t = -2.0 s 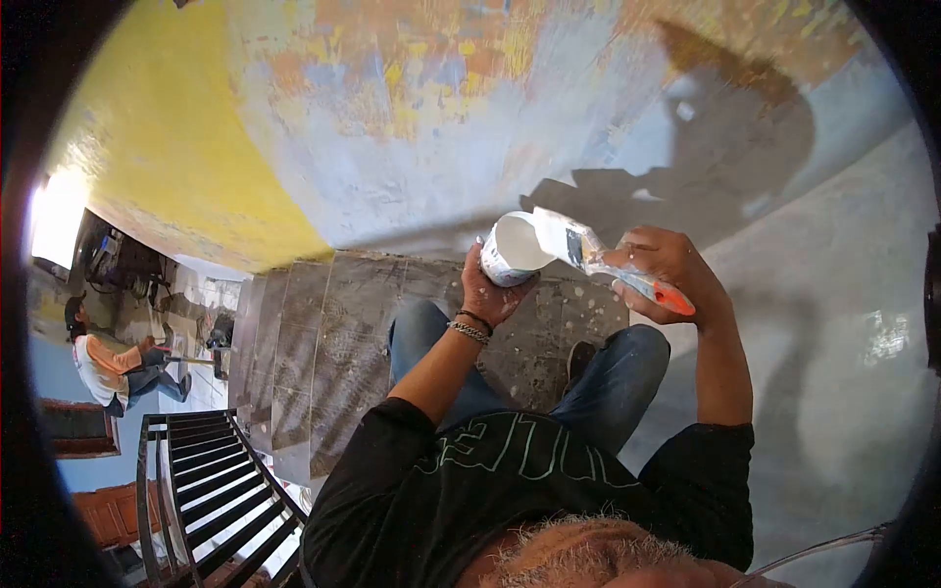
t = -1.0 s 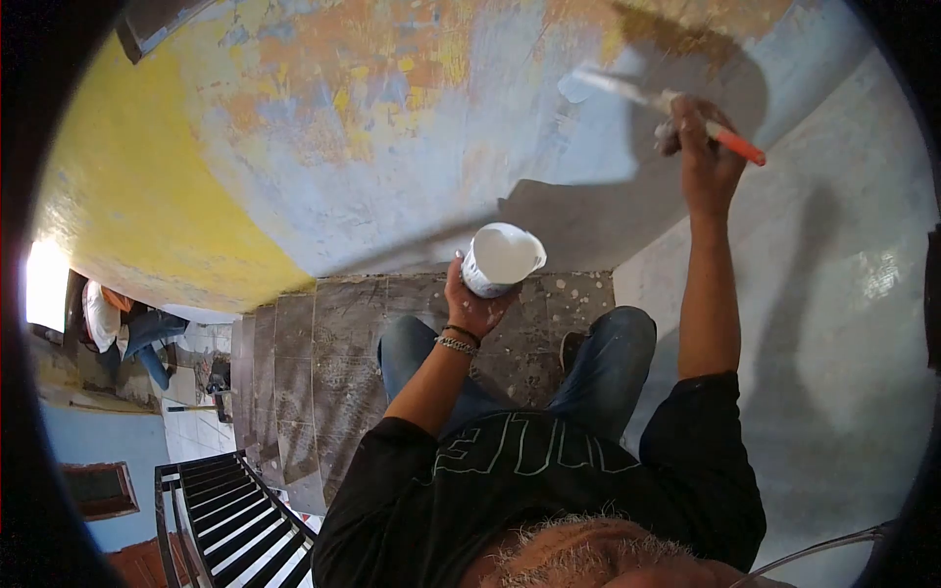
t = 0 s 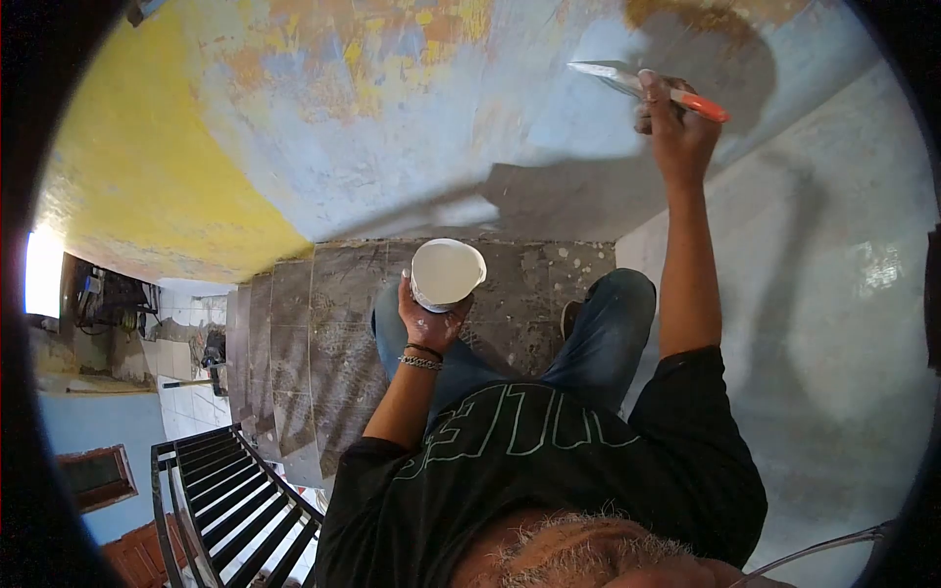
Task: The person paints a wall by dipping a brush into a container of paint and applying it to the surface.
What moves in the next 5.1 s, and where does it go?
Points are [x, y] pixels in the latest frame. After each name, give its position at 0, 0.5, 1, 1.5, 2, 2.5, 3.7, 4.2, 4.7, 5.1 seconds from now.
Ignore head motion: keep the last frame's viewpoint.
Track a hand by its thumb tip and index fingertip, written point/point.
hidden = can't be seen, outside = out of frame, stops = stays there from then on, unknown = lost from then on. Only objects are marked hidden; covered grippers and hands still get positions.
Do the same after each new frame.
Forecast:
small white paint container: [447, 275] [438, 287] [439, 288] [434, 291] [437, 292] [446, 289] [444, 291] [440, 274] [462, 261] [478, 249]
paintbrush with orange-tipped handle: [647, 87] [521, 203] [597, 94] [534, 112] [506, 204] [500, 155] [498, 186] [498, 234] [521, 217] [564, 195]
left hand: [400, 274]/[441, 259] [389, 285]/[428, 268] [388, 286]/[432, 269] [386, 291]/[427, 273] [384, 289]/[430, 272] [392, 288]/[437, 270] [393, 290]/[434, 270] [394, 273]/[432, 252] [420, 255]/[456, 237] [428, 243]/[467, 228]
right hand: [633, 85]/[632, 102] [517, 194]/[524, 206] [581, 91]/[588, 100] [519, 121]/[530, 118] [517, 215]/[503, 200] [518, 163]/[499, 151] [519, 194]/[507, 171] [505, 231]/[497, 217] [522, 216]/[522, 211] [571, 193]/[568, 185]

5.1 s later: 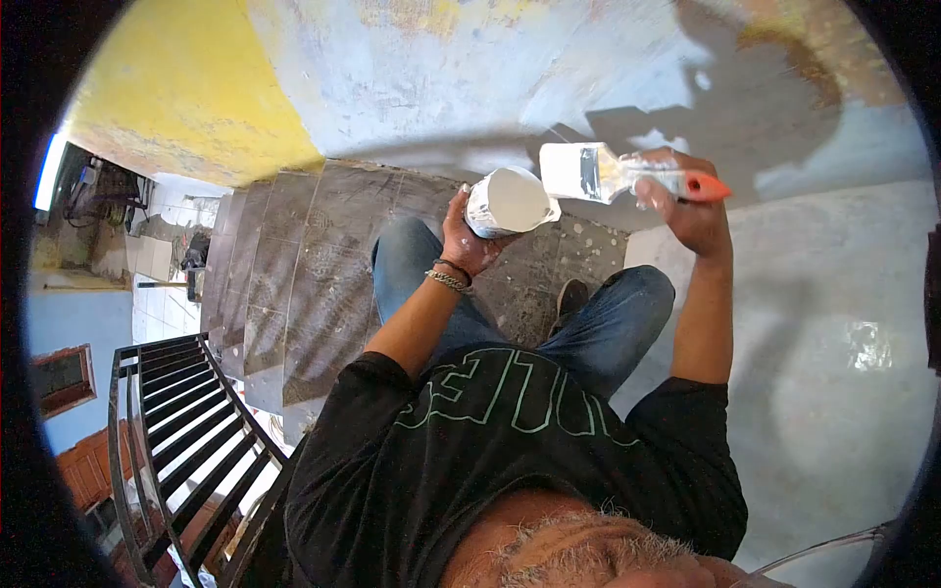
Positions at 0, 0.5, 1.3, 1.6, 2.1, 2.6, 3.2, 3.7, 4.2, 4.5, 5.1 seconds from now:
small white paint container: [509, 203] [509, 196] [517, 196] [505, 207] [479, 222] [486, 222] [478, 230] [482, 228] [473, 232] [466, 234] [466, 238]
paintbrush with orange-tipped handle: [629, 176] [628, 213] [658, 157] [629, 89] [535, 156] [737, 43] [680, 106] [550, 124] outside [532, 95] [642, 42]
left hand: [460, 183]/[502, 179] [465, 176]/[503, 174] [470, 177]/[508, 172] [456, 187]/[497, 182] [428, 208]/[470, 198] [436, 206]/[477, 198] [427, 211]/[471, 204] [430, 210]/[473, 201] [418, 214]/[465, 205] [414, 221]/[458, 210] [414, 223]/[459, 212]
right hand: [638, 178]/[634, 168] [654, 236]/[633, 211] [676, 156]/[668, 150] [640, 109]/[644, 95] [545, 173]/[538, 156] [718, 63]/[727, 48] [677, 122]/[682, 103] [554, 143]/[553, 116] outside [549, 117]/[536, 103] [629, 51]/[637, 23]

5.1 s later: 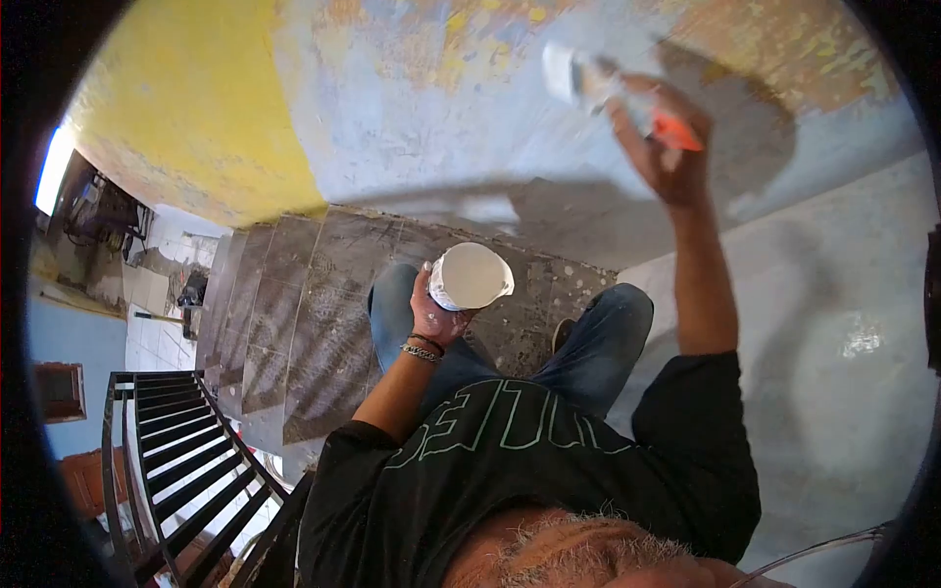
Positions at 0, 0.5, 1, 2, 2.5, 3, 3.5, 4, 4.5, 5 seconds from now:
small white paint container: [469, 278] [454, 288] [470, 285] [464, 283] [469, 283] [475, 288] [478, 288] [481, 285] [468, 271] [474, 258]
paintbrush with orange-tipped handle: [620, 96] [511, 191] [543, 189] [514, 200] [502, 216] [579, 139] [507, 200] [598, 133] [557, 200] [543, 225]
left hand: [421, 264]/[462, 254] [405, 275]/[446, 263] [424, 270]/[464, 260] [418, 269]/[458, 257] [423, 269]/[461, 256] [432, 270]/[470, 262] [432, 271]/[471, 263] [434, 268]/[474, 259] [424, 261]/[455, 250] [432, 246]/[466, 236]
right hand: [610, 104]/[616, 79] [522, 198]/[513, 190] [551, 197]/[546, 179] [521, 212]/[517, 197] [511, 226]/[503, 211] [585, 153]/[584, 139] [518, 207]/[512, 195] [596, 147]/[597, 123] [566, 201]/[562, 191] [541, 230]/[543, 218]

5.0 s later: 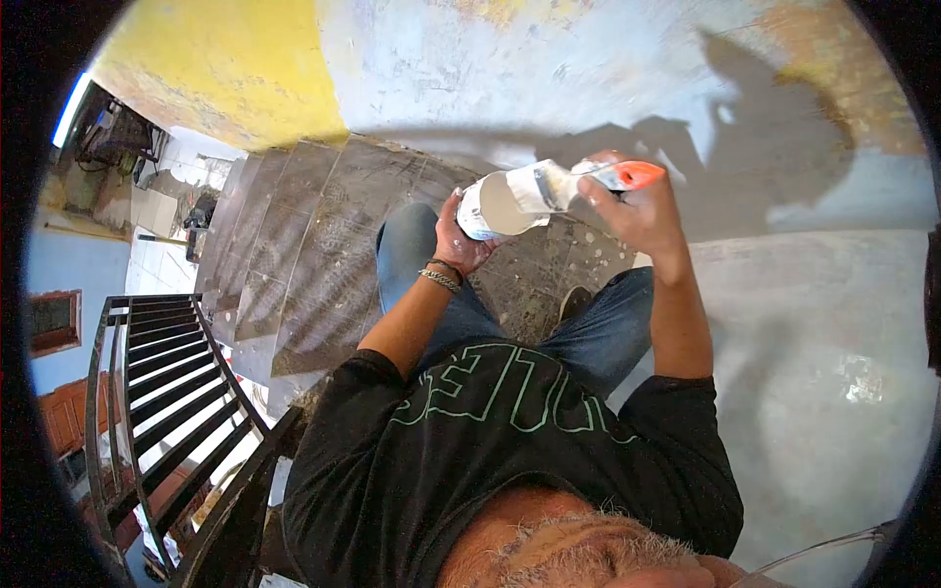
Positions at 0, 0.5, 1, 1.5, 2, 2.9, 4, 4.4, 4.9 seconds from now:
small white paint container: [497, 206] [509, 192] [514, 198] [516, 187] [528, 198] [493, 217] [487, 224] stops
paintbrush with orange-tipped handle: [582, 182] [610, 192] [613, 203] [617, 157] [589, 147] [596, 119] [566, 137] outside [539, 86]
left hand: [454, 186]/[492, 182] [464, 171]/[506, 168] [471, 174]/[511, 174] [472, 168]/[511, 166] [485, 170]/[520, 170] [448, 195]/[486, 191] [439, 201]/[479, 198] [437, 202]/[479, 198] unknown
right hand: [580, 186]/[583, 175] [630, 216]/[619, 185] [643, 225]/[618, 200] [642, 157]/[638, 153] [603, 127]/[602, 136] [601, 132]/[605, 113] [578, 149]/[572, 131] outside [556, 97]/[552, 89]

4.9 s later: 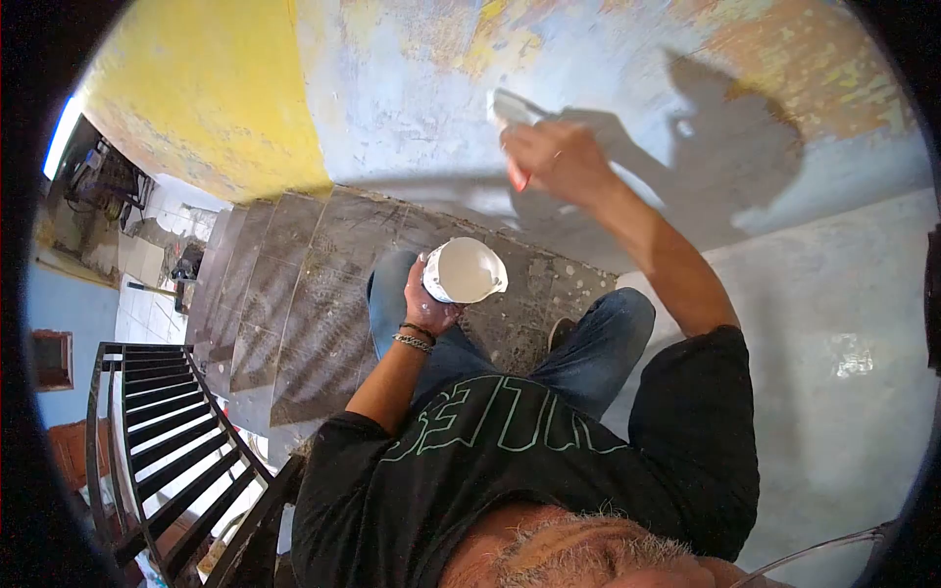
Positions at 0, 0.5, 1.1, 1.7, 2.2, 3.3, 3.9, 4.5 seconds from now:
small white paint container: [468, 270] [466, 270] [475, 270] [467, 275] [477, 275] [504, 276] [548, 300] [633, 558]
paintbrush with orange-tipped handle: [510, 137] [703, 99] [771, 106] [652, 171] [705, 181] hidden [757, 170] [761, 217]
right hand: [527, 145]/[522, 138] [708, 118]/[715, 101] [771, 122]/[780, 113] [661, 188]/[660, 175] [702, 199]/[710, 188] [849, 153]/[853, 138] [823, 225]/[774, 201] [777, 251]/[777, 259]

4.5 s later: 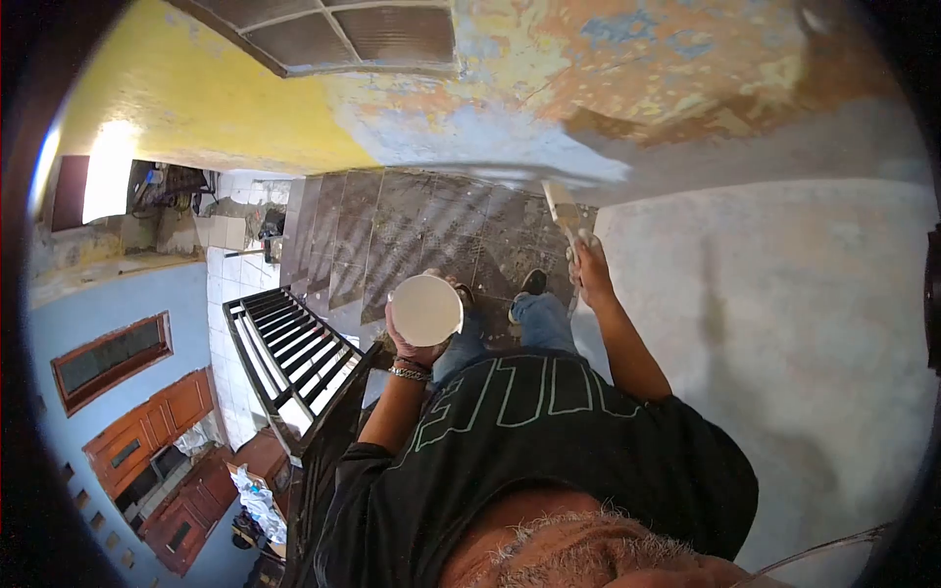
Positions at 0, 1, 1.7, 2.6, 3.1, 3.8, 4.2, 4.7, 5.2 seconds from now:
small white paint container: [425, 310] [407, 301] [405, 277] [388, 254] [392, 254] [403, 241] [391, 271] [382, 309] [374, 314]
paintbrush with orange-tipped handle: [568, 225] [657, 145] [731, 150] [646, 186] hidden [657, 215] [751, 170] [648, 175] [554, 192]
left hand: [391, 294]/[429, 272] [381, 297]/[415, 256] [372, 275]/[416, 238] [355, 250]/[411, 208] [353, 257]/[407, 216] [379, 242]/[419, 207] [353, 268]/[402, 231] [340, 317]/[378, 280] [334, 326]/[363, 290]
right hand: [576, 242]/[575, 246] [651, 168]/[643, 171] [733, 169]/[718, 175] [647, 188]/[638, 196] [914, 188]/[891, 177] [662, 215]/[651, 224] [743, 191]/[733, 193] [648, 189]/[637, 193] [561, 216]/[556, 194]

